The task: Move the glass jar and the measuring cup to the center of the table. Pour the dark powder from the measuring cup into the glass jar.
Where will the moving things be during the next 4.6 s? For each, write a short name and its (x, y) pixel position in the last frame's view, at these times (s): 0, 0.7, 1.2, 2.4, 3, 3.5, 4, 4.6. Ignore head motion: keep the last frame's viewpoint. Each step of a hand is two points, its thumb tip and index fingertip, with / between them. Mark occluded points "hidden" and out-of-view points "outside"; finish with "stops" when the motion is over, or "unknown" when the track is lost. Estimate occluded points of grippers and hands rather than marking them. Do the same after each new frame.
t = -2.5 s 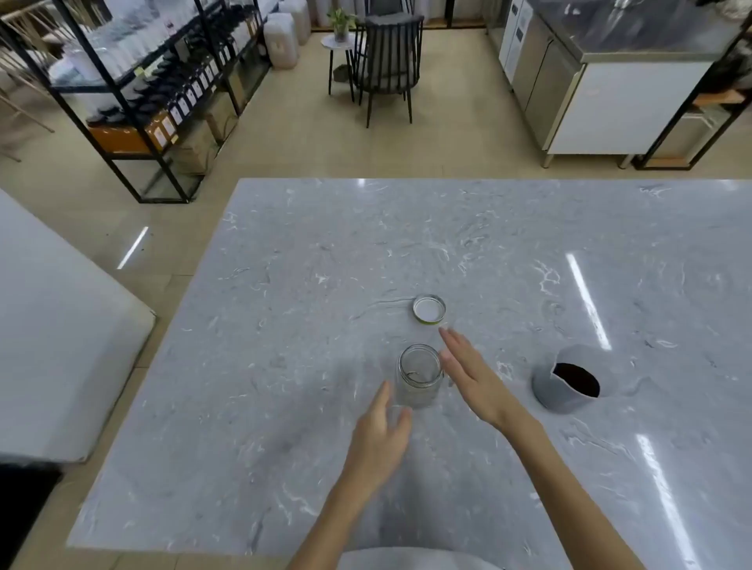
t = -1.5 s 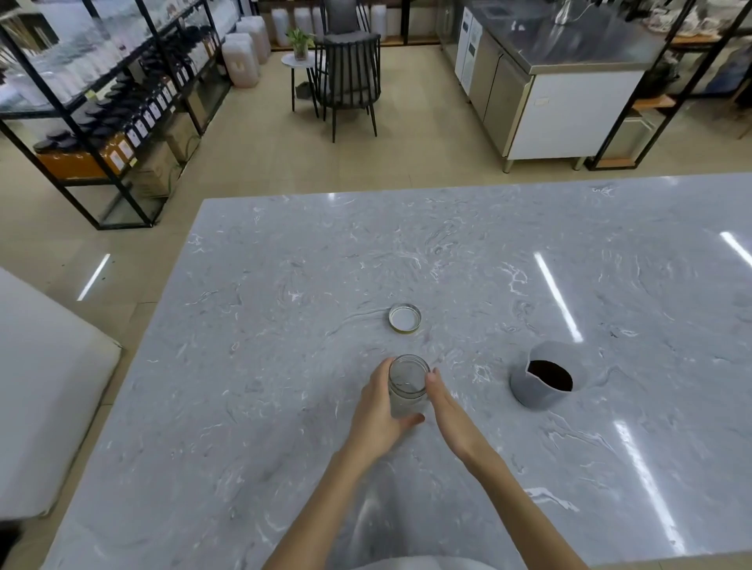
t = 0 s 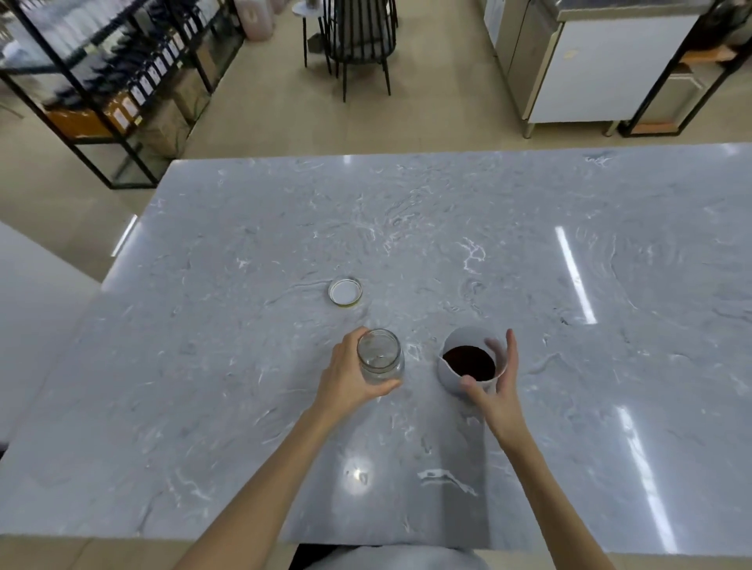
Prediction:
glass jar with handle: (381, 356) (384, 356) (383, 356) (422, 325) (437, 276) (509, 152) (524, 79) (523, 51)
translucent plastic measuring cup: (470, 362) (492, 338) (481, 354) (501, 357) (550, 243) outside outside outside
left hand: (402, 386)/(371, 332) (405, 384)/(378, 329) (406, 385)/(381, 330) (445, 355)/(419, 302) (468, 292)/(432, 241) (570, 143)/(499, 89) (602, 44)/outside outside
right hand: (461, 372)/(505, 331) (464, 357)/(513, 316) (458, 380)/(507, 326) (483, 371)/(514, 336) (528, 273)/(570, 203) (629, 60)/outside outside outside

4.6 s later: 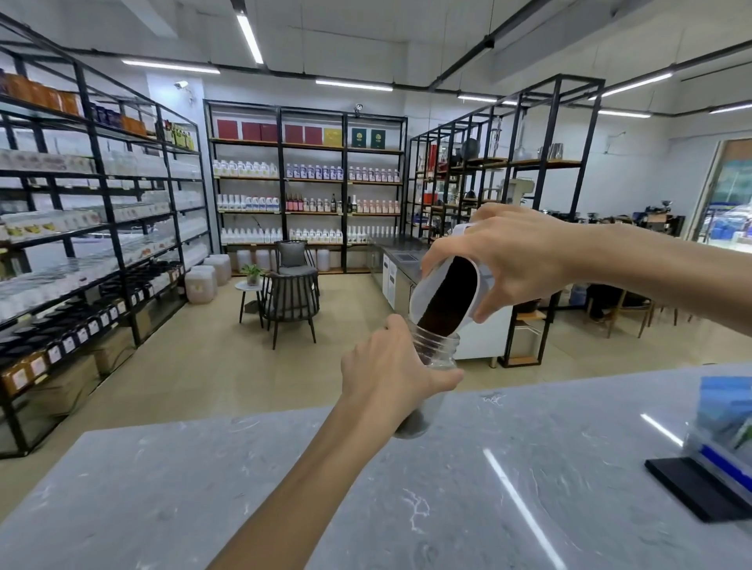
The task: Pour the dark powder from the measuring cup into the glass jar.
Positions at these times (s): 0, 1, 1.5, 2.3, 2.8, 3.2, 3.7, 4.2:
glass jar with handle: (424, 382) (424, 374) (427, 370) (425, 367) (435, 368) (437, 367) (434, 370) (424, 371)
translucent plastic measuring cup: (452, 288) (447, 279) (448, 272) (442, 265) (451, 263) (451, 259) (445, 259) (428, 266)
left hand: (462, 362)/(404, 337) (461, 355)/(400, 330) (464, 350)/(403, 326) (463, 346)/(398, 325) (476, 348)/(409, 325) (477, 349)/(412, 326) (473, 349)/(408, 323) (465, 347)/(406, 323)
right hand: (470, 324)/(419, 269) (468, 319)/(410, 261) (474, 310)/(413, 253) (459, 299)/(427, 268) (482, 311)/(416, 261) (487, 305)/(414, 262) (481, 304)/(405, 265) (468, 291)/(392, 275)

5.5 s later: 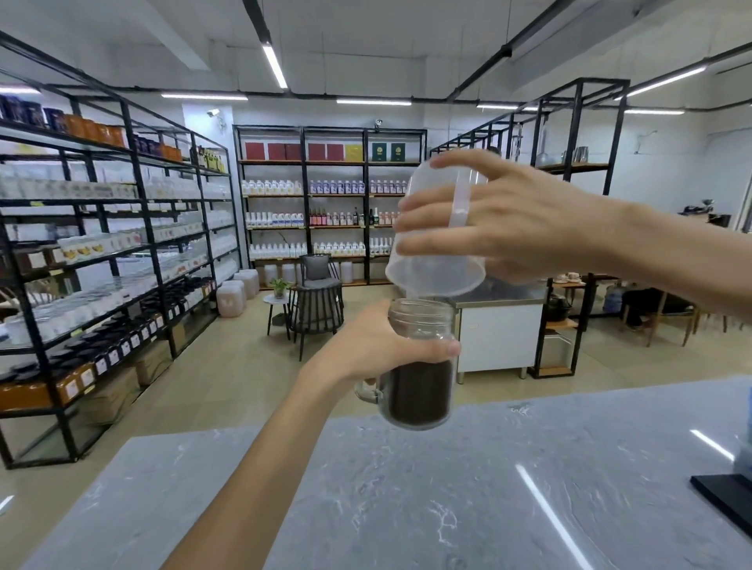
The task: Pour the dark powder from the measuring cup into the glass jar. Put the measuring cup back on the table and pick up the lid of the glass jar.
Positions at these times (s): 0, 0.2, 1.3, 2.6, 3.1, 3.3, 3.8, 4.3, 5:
glass jar with handle: (418, 367) (421, 369) (414, 377) (401, 469) outside outside outside outside outside
translucent plastic measuring cup: (439, 230) (444, 223) (431, 257) (457, 381) outside outside outside outside outside
left hand: (461, 344)/(439, 320) (460, 345)/(435, 322) (454, 364)/(436, 338) (432, 472)/(408, 418) outside outside outside outside outside
right hand: (467, 257)/(394, 245) (474, 254)/(398, 238) (448, 279)/(396, 256) (459, 427)/(456, 336) outside outside outside outside outside

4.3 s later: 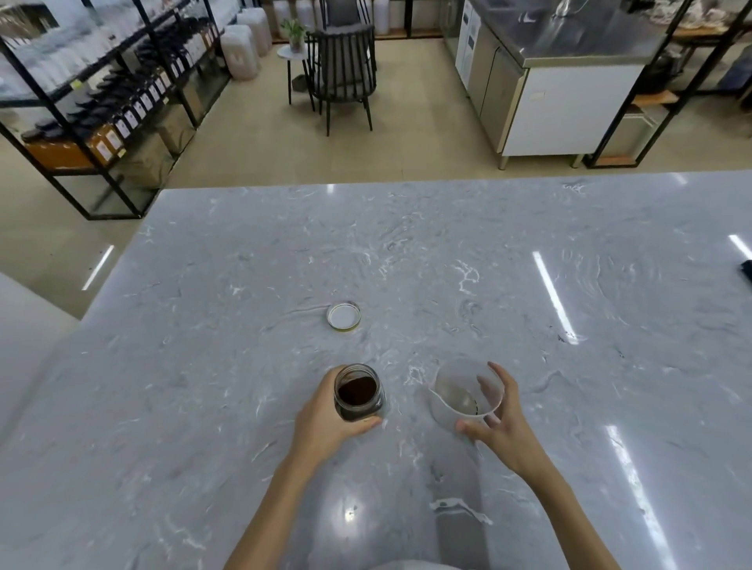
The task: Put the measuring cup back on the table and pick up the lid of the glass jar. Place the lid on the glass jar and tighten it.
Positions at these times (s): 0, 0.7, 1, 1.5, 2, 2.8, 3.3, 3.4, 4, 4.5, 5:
gold metal jar lid: (343, 315) (343, 315) (343, 315) (343, 315) (338, 316) (368, 354) (356, 386) stops
right hand: (457, 429)/(484, 365) (476, 432)/(504, 375) (498, 445)/(501, 398) (417, 313)/(414, 310) (337, 334)/(329, 298) (361, 374)/(386, 360) (348, 416)/(362, 372) (349, 412)/(365, 369) (348, 417)/(356, 370) (333, 413)/(350, 358) (348, 397)/(357, 360)

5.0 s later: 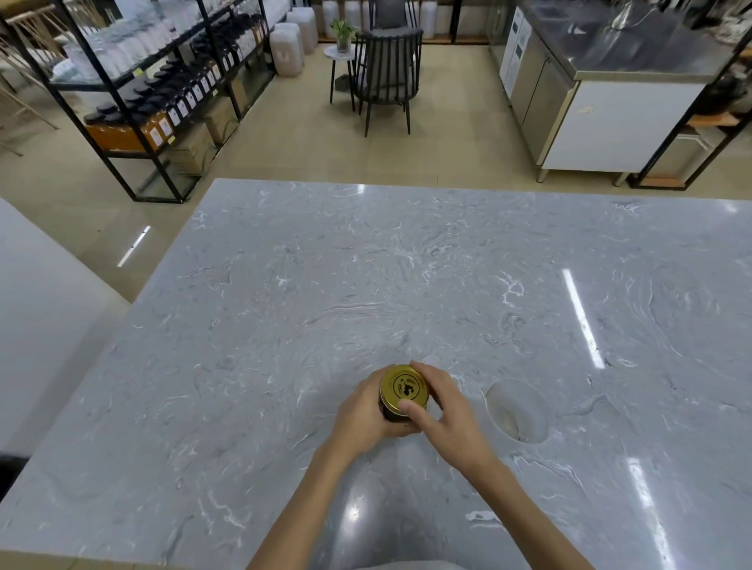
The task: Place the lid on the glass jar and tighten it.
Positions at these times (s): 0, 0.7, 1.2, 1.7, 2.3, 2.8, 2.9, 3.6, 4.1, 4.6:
gold metal jar lid: (404, 389) (404, 390) (406, 388) (404, 390) (404, 390) (402, 400) (405, 397) (397, 429) (393, 428) (397, 393)
left hand: (430, 426)/(415, 370) (417, 420)/(409, 371) (432, 424)/(407, 371) (430, 422)/(408, 371) (426, 419)/(409, 373) (420, 414)/(419, 405) (415, 401)/(416, 397) (391, 431)/(389, 414) (404, 427)/(402, 424) (402, 402)/(401, 401)
right hand: (399, 398)/(408, 363) (381, 415)/(412, 367) (422, 394)/(434, 360) (403, 382)/(414, 345) (396, 389)/(416, 359) (389, 397)/(383, 384) (391, 388)/(388, 385) (374, 423)/(382, 418) (375, 422)/(378, 419) (381, 384)/(385, 384)

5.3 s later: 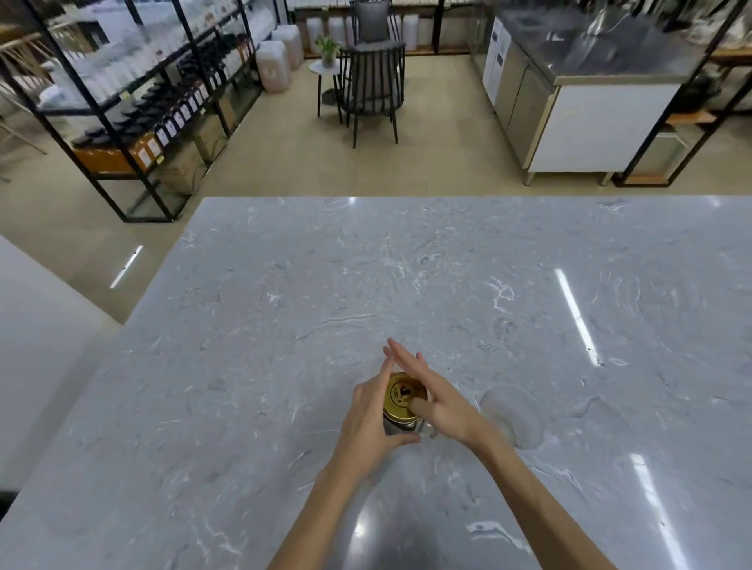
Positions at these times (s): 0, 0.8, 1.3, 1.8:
glass jar with handle: (404, 414) (389, 355) (385, 299) (366, 302)
translucent plastic measuring cup: (510, 418) (476, 360) (465, 294) (476, 303)
gold metal jar lid: (404, 397) (385, 342) (381, 287) (362, 291)
left hand: (427, 438)/(391, 353) (415, 373)/(373, 325) (404, 318)/(370, 275) (386, 320)/(353, 279)
right hand: (411, 404)/(387, 347) (460, 375)/(472, 320) (451, 310)/(457, 260) (467, 320)/(467, 265)

